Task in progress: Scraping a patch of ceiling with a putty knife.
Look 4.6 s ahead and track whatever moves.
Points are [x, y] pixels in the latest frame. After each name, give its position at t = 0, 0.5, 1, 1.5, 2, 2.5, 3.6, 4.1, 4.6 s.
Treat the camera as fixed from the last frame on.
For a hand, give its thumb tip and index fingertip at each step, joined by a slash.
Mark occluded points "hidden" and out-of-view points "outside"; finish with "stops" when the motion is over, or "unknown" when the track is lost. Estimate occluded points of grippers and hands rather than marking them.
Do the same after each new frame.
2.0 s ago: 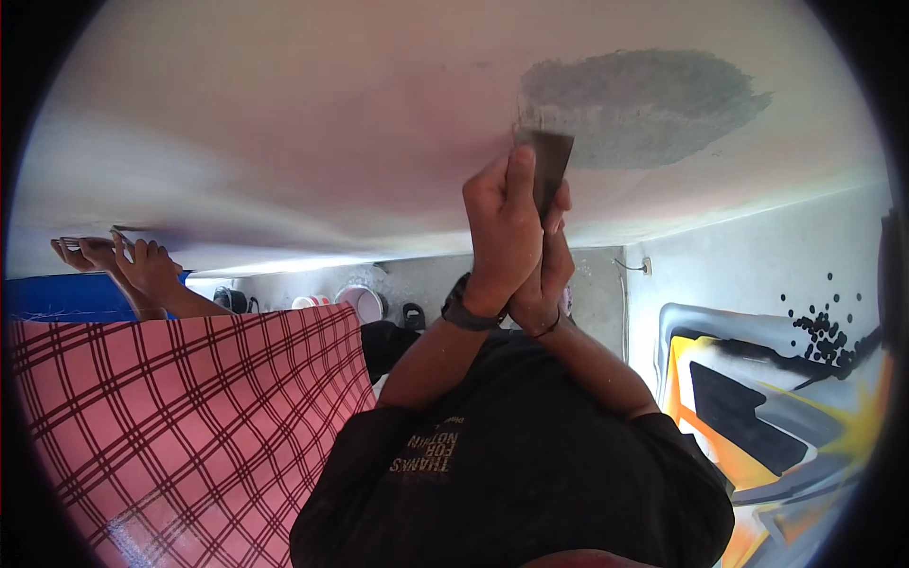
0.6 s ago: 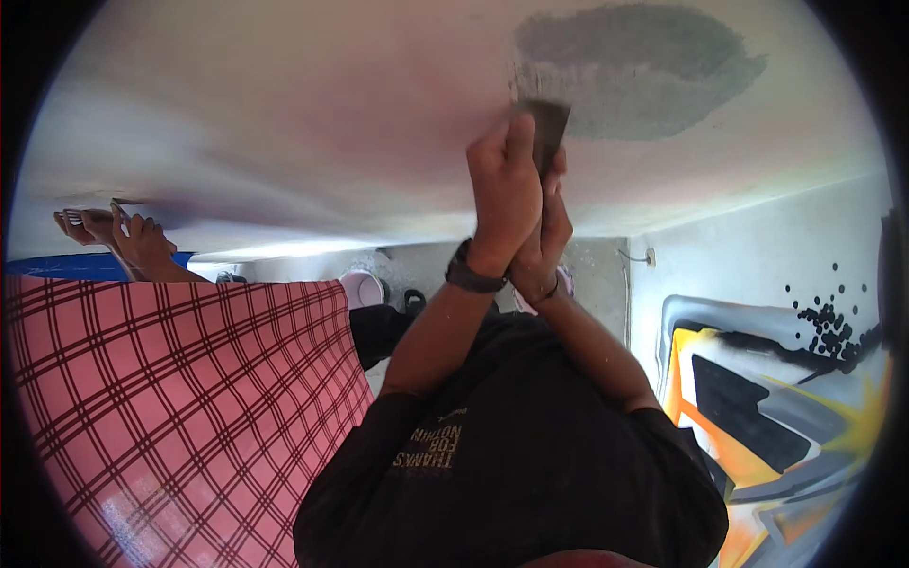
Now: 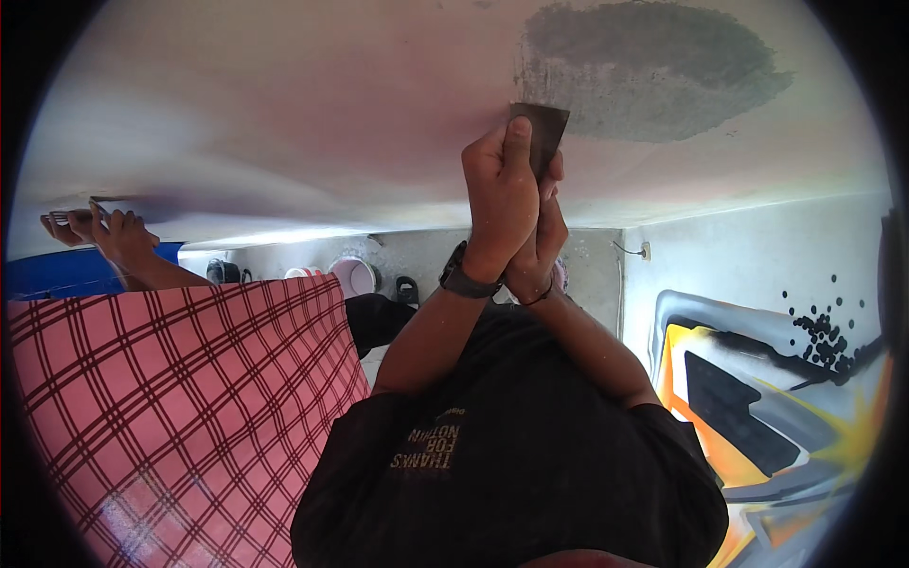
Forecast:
metal putty knife: [543, 139] [522, 128] [497, 124] [464, 116] [459, 115] [465, 122] [505, 116] [490, 162] [495, 207]
left hand: [521, 115]/[548, 160] [495, 97]/[528, 145] [465, 102]/[502, 145] [426, 96]/[461, 136] [424, 94]/[457, 141] [429, 98]/[463, 146] [472, 96]/[500, 144] [480, 146]/[492, 163] [509, 208]/[501, 195]
right hand: [530, 202]/[518, 181] [512, 189]/[501, 170] [487, 183]/[495, 139] [454, 181]/[455, 147] [459, 177]/[452, 152] [467, 179]/[459, 155] [498, 184]/[494, 191] [495, 228]/[497, 218] [511, 259]/[511, 256]

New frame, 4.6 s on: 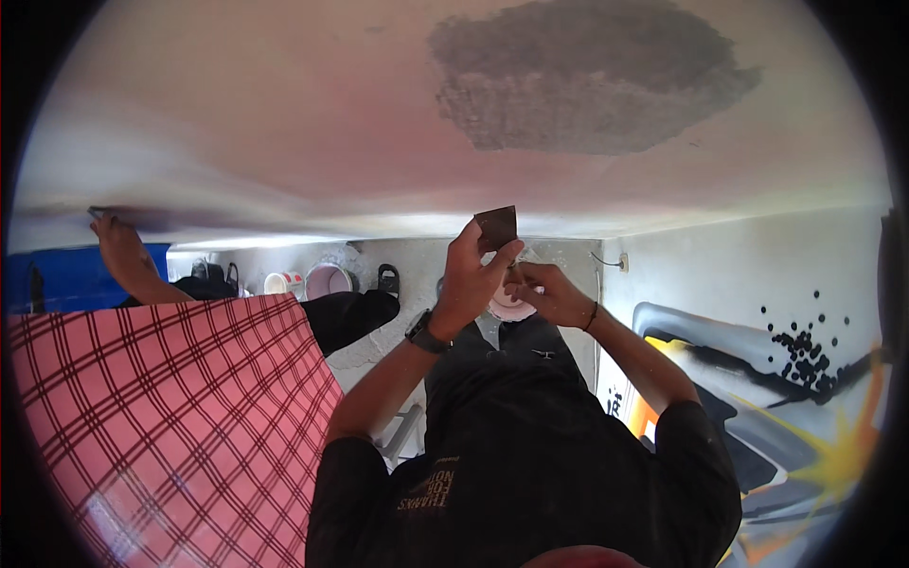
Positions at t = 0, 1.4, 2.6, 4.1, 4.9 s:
metal putty knife: [500, 236] [530, 188] [570, 233] hidden [468, 113]
left hand: [517, 241]/[508, 225] [513, 235]/[524, 225] [434, 209]/[433, 230] [457, 180]/[444, 189] [538, 139]/[501, 138]
right hand: [513, 288]/[512, 283] [536, 185]/[529, 189] [582, 257]/[578, 262] [550, 115]/[544, 213] outside/[568, 154]

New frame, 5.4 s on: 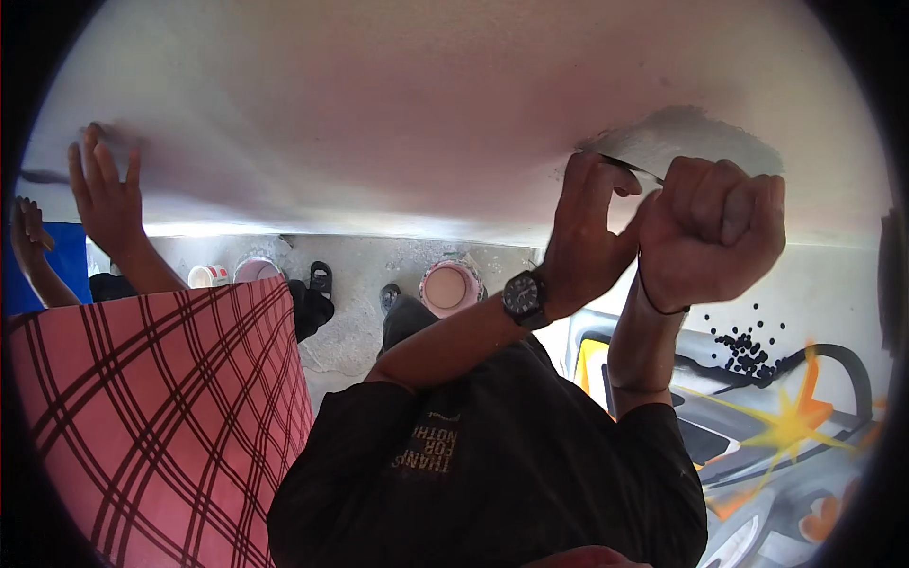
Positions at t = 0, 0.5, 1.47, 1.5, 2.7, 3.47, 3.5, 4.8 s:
metal putty knife: [636, 169] [632, 178] [626, 180] [635, 180] [636, 183] [621, 181] [611, 182] [575, 172]
left hand: [650, 209]/[631, 191] [648, 217]/[631, 193] [644, 222]/[631, 201] [648, 225]/[635, 202] [652, 230]/[641, 204] [639, 223]/[621, 198] [633, 222]/[615, 197] [608, 210]/[592, 191]
right hand: [773, 186]/[741, 237] [778, 215]/[730, 251] [776, 231]/[725, 271] [782, 235]/[732, 276] [759, 206]/[716, 239] [758, 224]/[702, 266] [746, 217]/[695, 259] [734, 196]/[681, 243]

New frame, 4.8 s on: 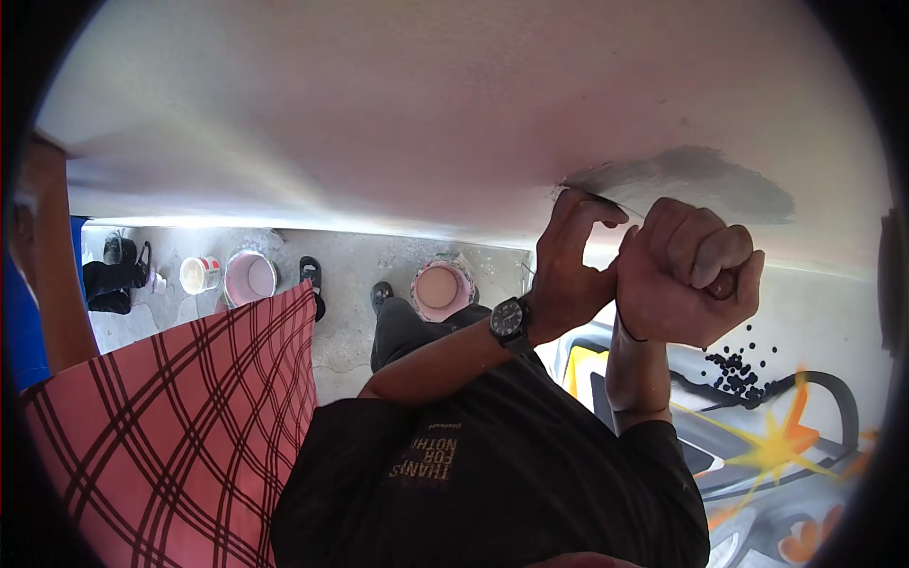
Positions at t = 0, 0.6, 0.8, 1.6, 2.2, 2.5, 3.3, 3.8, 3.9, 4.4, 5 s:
metal putty knife: [611, 203] [627, 220] [608, 213] [598, 215] [624, 220] [619, 223] [618, 227] [617, 225] [629, 228] [635, 235] [623, 233]
left hand: [633, 239]/[622, 221] [641, 250]/[627, 233] [631, 245]/[618, 229] [623, 252]/[608, 238] [634, 250]/[623, 237] [634, 253]/[624, 240] [630, 252]/[620, 242] [630, 253]/[621, 243] [633, 250]/[623, 241] [639, 257]/[629, 246] [638, 259]/[628, 247]
right hand: [762, 255]/[707, 292] [757, 280]/[704, 314] [740, 267]/[689, 304] [688, 279]/[659, 300] [743, 281]/[691, 308] [738, 261]/[691, 285] [737, 272]/[692, 302] [731, 265]/[688, 292] [736, 272]/[690, 297] [734, 282]/[692, 305] [729, 279]/[684, 299]

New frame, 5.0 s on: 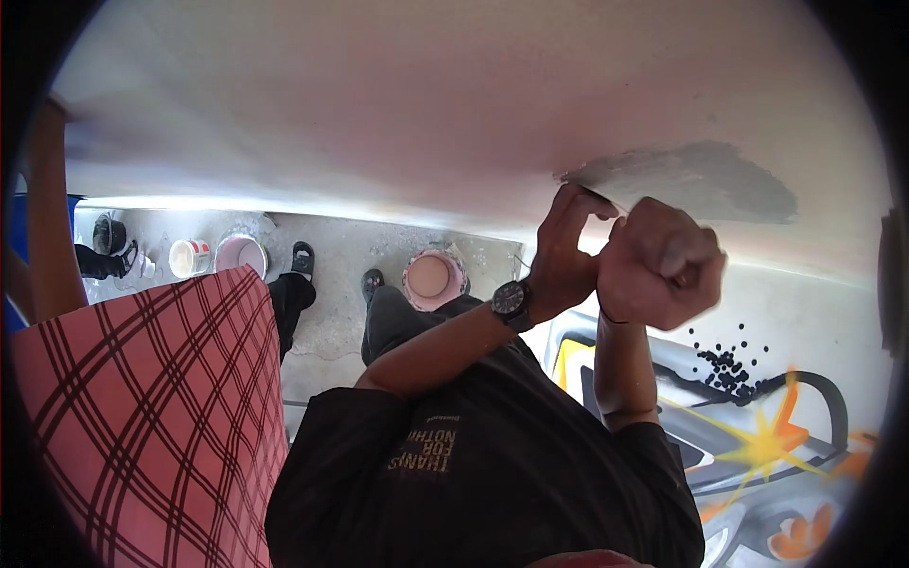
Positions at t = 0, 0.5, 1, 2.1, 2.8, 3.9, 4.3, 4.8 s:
metal putty knife: [605, 200] [622, 206] [614, 206] [600, 198] [633, 203] [635, 191] [636, 176] [642, 177]
left hand: [623, 232]/[612, 218] [632, 235]/[624, 219] [624, 238]/[616, 220] [613, 229]/[602, 209] [634, 229]/[628, 214] [647, 218]/[640, 207] [650, 220]/[640, 189] [646, 208]/[634, 194]
right hand: [725, 253]/[673, 274] [731, 255]/[684, 278] [719, 248]/[676, 273] [711, 232]/[664, 255] [748, 264]/[699, 290] [790, 288]/[730, 311] [773, 201]/[722, 230] [807, 195]/[746, 227]

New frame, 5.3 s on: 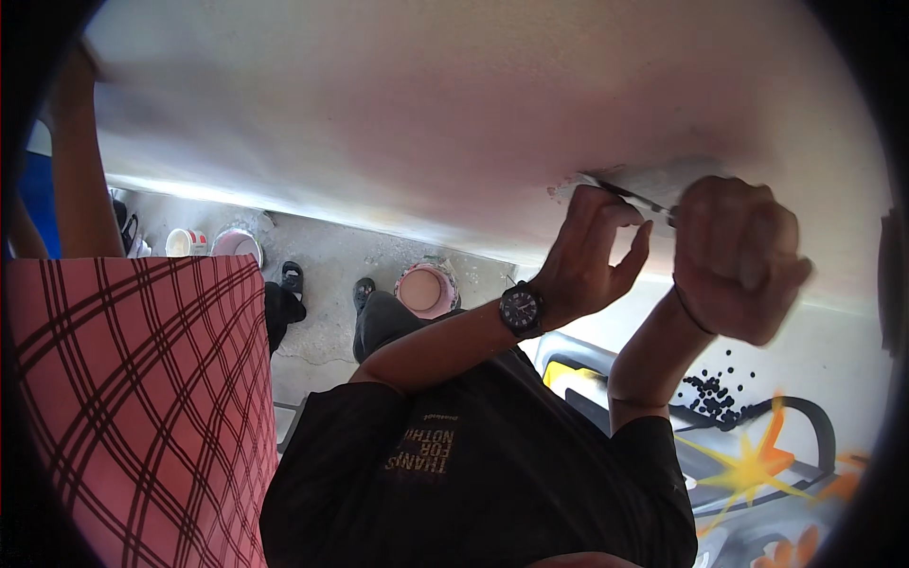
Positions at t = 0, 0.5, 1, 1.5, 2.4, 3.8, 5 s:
metal putty knife: [639, 199] [638, 192] [662, 219] [642, 205] [655, 221] [642, 226] [639, 216]
left hand: [644, 228]/[637, 219] [646, 224]/[629, 215] [658, 239]/[642, 229] [648, 235]/[634, 227] [658, 244]/[646, 237] [649, 242]/[633, 242] [637, 225]/[628, 230]
right hand: [816, 272]/[753, 286] [796, 204]/[754, 268] [779, 262]/[747, 305] [774, 247]/[726, 283] [779, 278]/[729, 304] [750, 288]/[703, 310] [764, 274]/[719, 302]

